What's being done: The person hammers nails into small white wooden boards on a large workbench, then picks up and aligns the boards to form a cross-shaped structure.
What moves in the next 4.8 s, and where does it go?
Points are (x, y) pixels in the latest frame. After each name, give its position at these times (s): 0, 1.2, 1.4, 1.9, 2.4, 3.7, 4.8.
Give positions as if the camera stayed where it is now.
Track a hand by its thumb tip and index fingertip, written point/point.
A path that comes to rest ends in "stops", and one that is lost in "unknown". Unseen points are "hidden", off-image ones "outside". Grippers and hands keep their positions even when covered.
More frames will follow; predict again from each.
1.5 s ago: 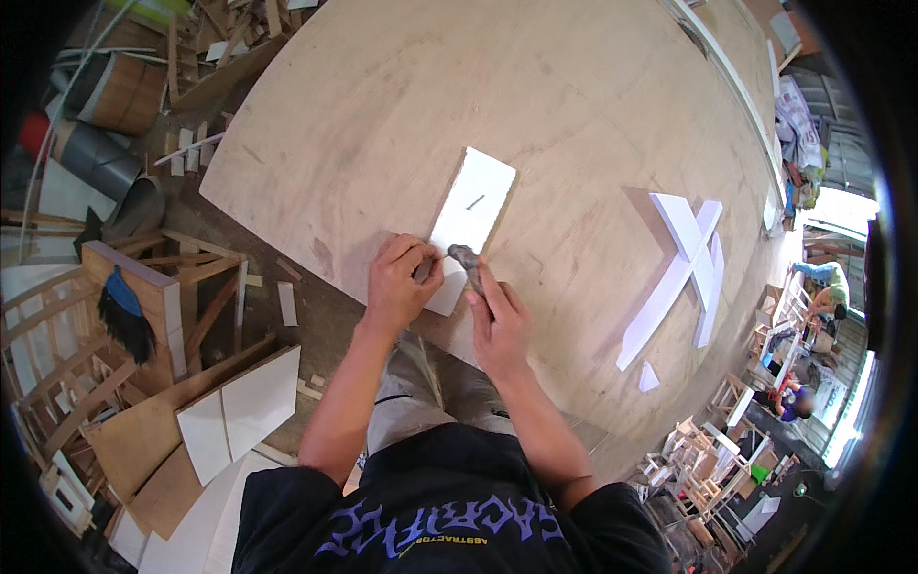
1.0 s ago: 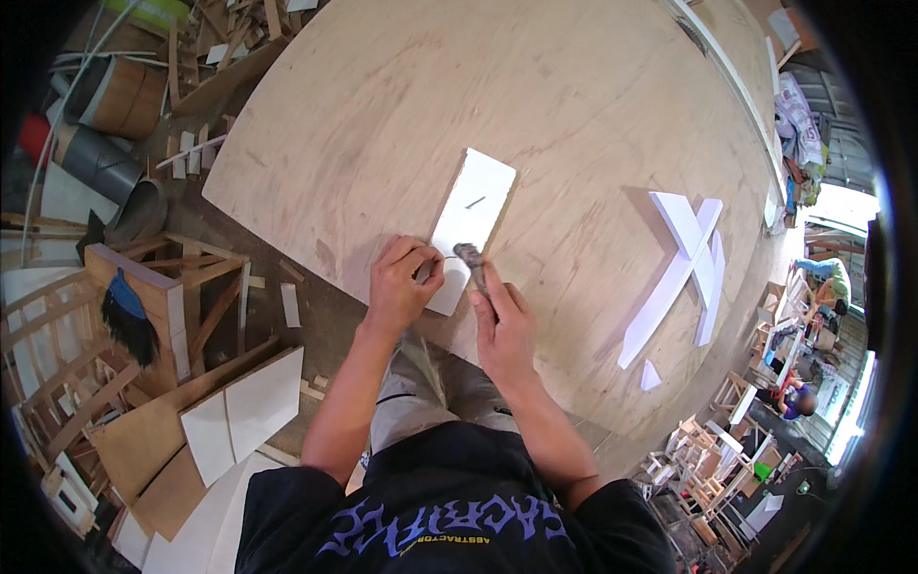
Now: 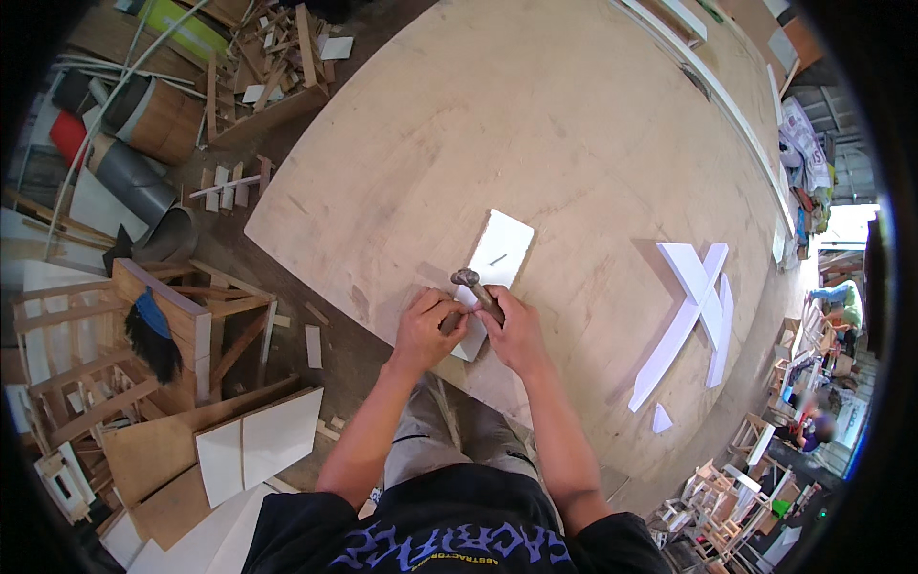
wooden-handled hammer: (478, 290) (491, 328) (495, 324) (494, 325) (503, 317) (516, 279) (510, 264)
small white rectangular board: (491, 278) (491, 278) (491, 278) (491, 278) (491, 278) (501, 271) (518, 256)
bent metal nail: (469, 307) (470, 312) (472, 311) (470, 310) (470, 299) (481, 281) (496, 275)
left hand: (462, 317)/(462, 308) (461, 316)/(462, 307) (461, 316)/(462, 306) (459, 314)/(461, 304) (458, 308)/(457, 299) (470, 293)/(469, 285) (485, 279)/(483, 269)
right hand: (478, 312)/(483, 293) (492, 353)/(501, 321) (495, 348)/(503, 317) (495, 350)/(505, 318) (502, 339)/(513, 312) (490, 306)/(515, 287) (506, 279)/(513, 268)

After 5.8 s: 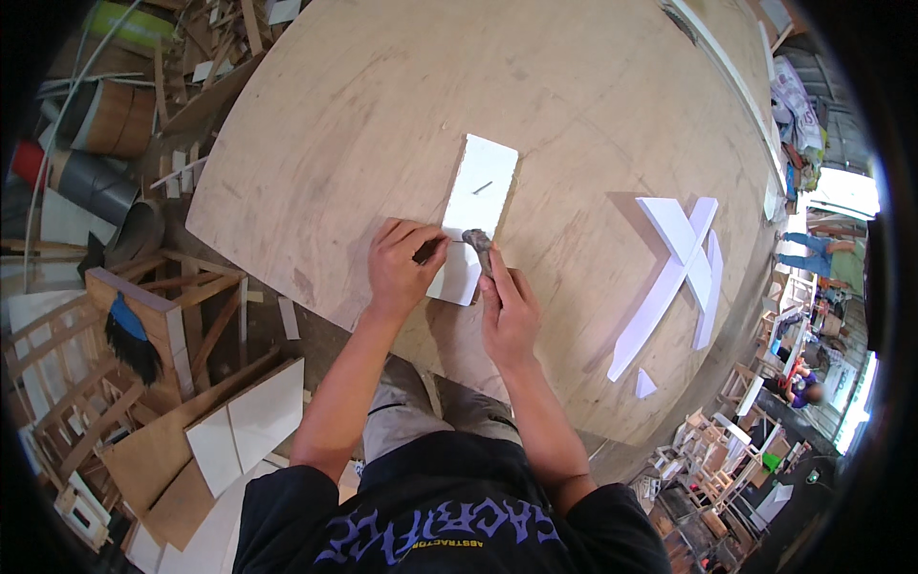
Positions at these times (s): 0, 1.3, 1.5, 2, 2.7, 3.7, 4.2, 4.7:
wooden-handled hammer: (483, 254) (466, 225) (467, 224) (470, 221) (490, 237) (489, 255) (479, 220) (478, 223)
right hand: (486, 280)/(495, 244) (463, 245)/(476, 224) (462, 241)/(476, 221) (463, 239)/(475, 224) (487, 260)/(493, 233) (490, 280)/(500, 247) (463, 246)/(478, 226) (470, 249)/(478, 229)

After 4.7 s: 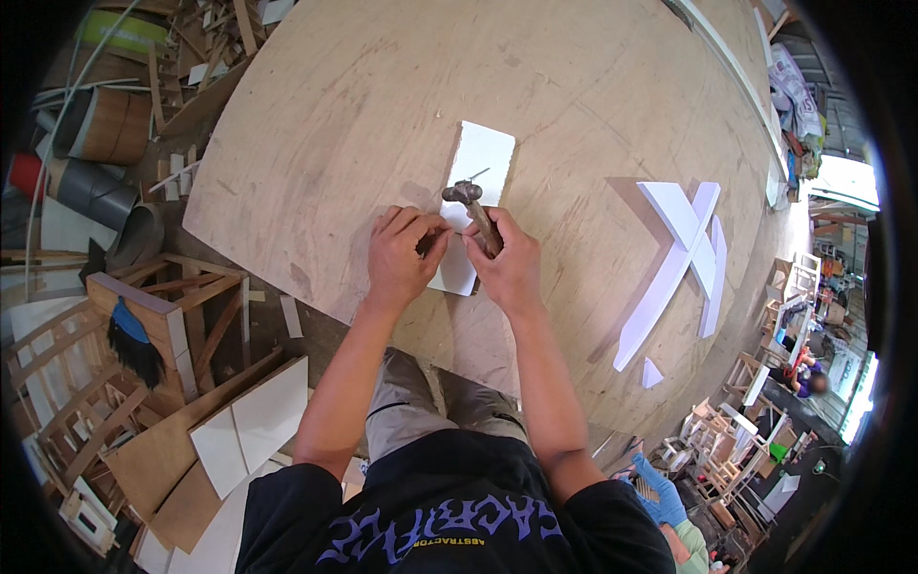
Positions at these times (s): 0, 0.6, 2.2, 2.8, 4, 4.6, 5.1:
wooden-handled hammer: (476, 212) (476, 211) (480, 254) (495, 229) (468, 208) (502, 235) (492, 235)
right hand: (469, 239)/(477, 218) (470, 239)/(477, 221) (484, 280)/(494, 245) (478, 250)/(492, 227) (468, 223)/(481, 198) (498, 258)/(509, 222) (490, 263)/(501, 220)

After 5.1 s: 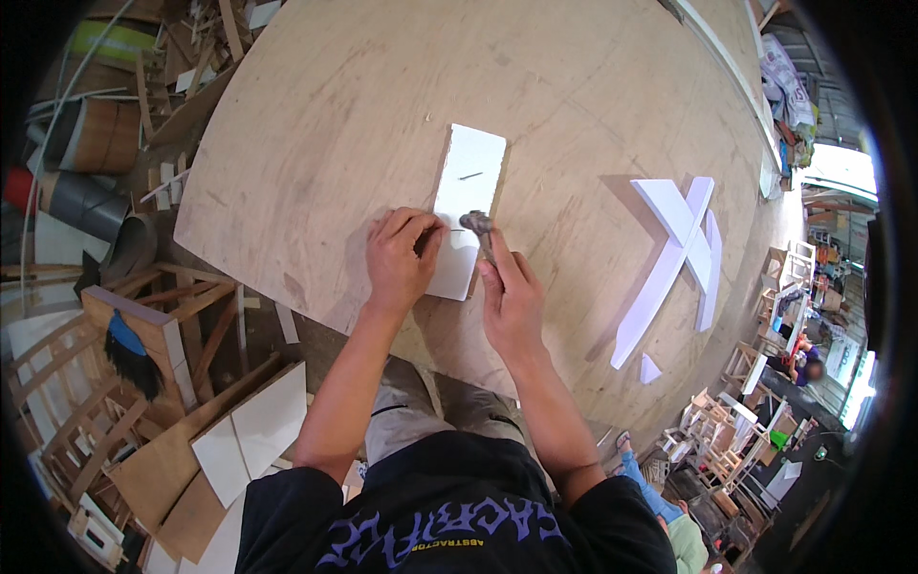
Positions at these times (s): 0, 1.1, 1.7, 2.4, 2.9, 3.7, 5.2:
wooden-handled hammer: (485, 238) (496, 232) (477, 218) (479, 250) (471, 231) (473, 205) (497, 195)
bent metal nail: (456, 230) (459, 233) (453, 237) (458, 260) (452, 240) (454, 216) (457, 212)
left hand: (441, 230)/(437, 224) (443, 230)/(437, 227) (441, 240)/(437, 232) (449, 261)/(448, 250) (440, 248)/(443, 240) (444, 222)/(443, 211) (448, 209)/(442, 203)
right hand: (484, 266)/(494, 223) (479, 255)/(495, 227) (464, 248)/(474, 227) (462, 270)/(477, 255) (464, 248)/(474, 235) (465, 221)/(477, 210) (473, 214)/(482, 204)

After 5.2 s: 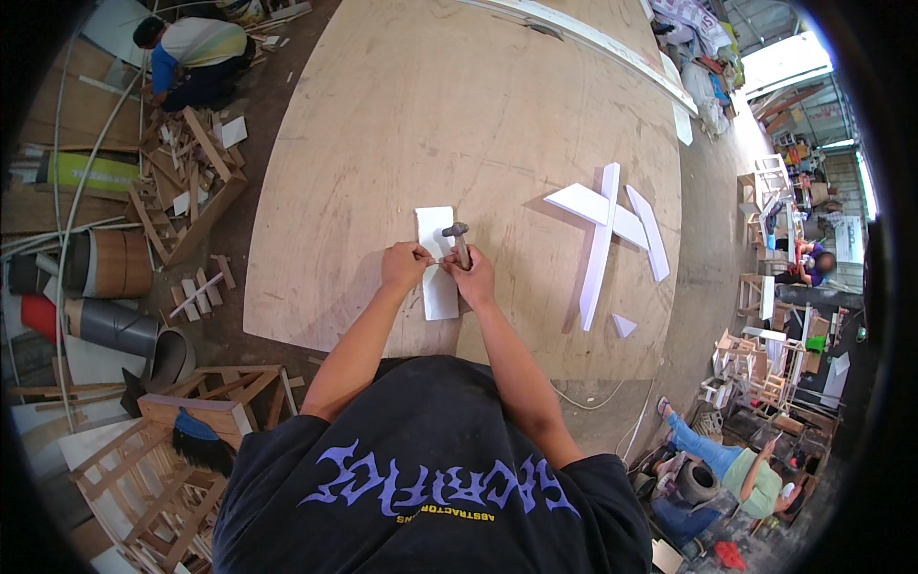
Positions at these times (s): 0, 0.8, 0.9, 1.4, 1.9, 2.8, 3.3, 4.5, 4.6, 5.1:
wooden-handled hammer: (460, 243) (454, 267) (453, 267) (452, 256) (445, 252) (445, 247) (449, 243) (452, 265) stops
right hand: (448, 261)/(452, 252) (456, 284)/(459, 262) (455, 283)/(457, 261) (448, 270)/(457, 259) (444, 266)/(450, 250) (447, 267)/(454, 243) (444, 264)/(457, 243) (457, 282)/(458, 259) stops

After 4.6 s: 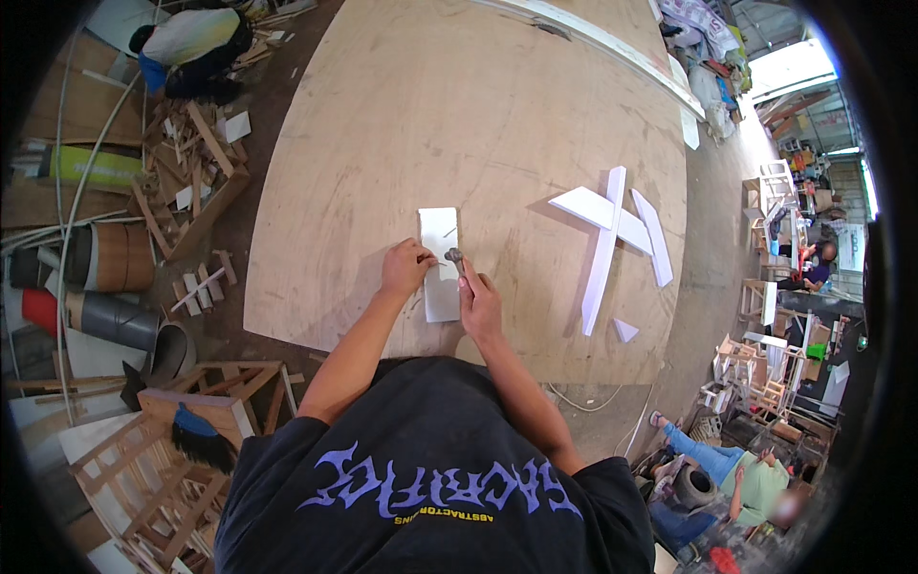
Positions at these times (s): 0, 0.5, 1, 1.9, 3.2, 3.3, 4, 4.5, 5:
wooden-handled hammer: (458, 264) (454, 267) (464, 266) (466, 292) (458, 254) (456, 255) (457, 255) (464, 280) (467, 282)
metal nail: hidden hidden hidden (439, 310) (445, 281) stops
left hand: (434, 263)/(430, 258) (435, 263)/(431, 259) (431, 261)/(428, 256) (431, 309)/(426, 303) (438, 289)/(436, 284) stops
right hand: (462, 282)/(464, 258) (459, 285)/(459, 261) (466, 281)/(471, 262) (449, 312)/(457, 302) (451, 279)/(455, 264) (451, 278)/(454, 265) (452, 279)/(456, 266) (471, 295)/(470, 272) (473, 300)/(469, 276)

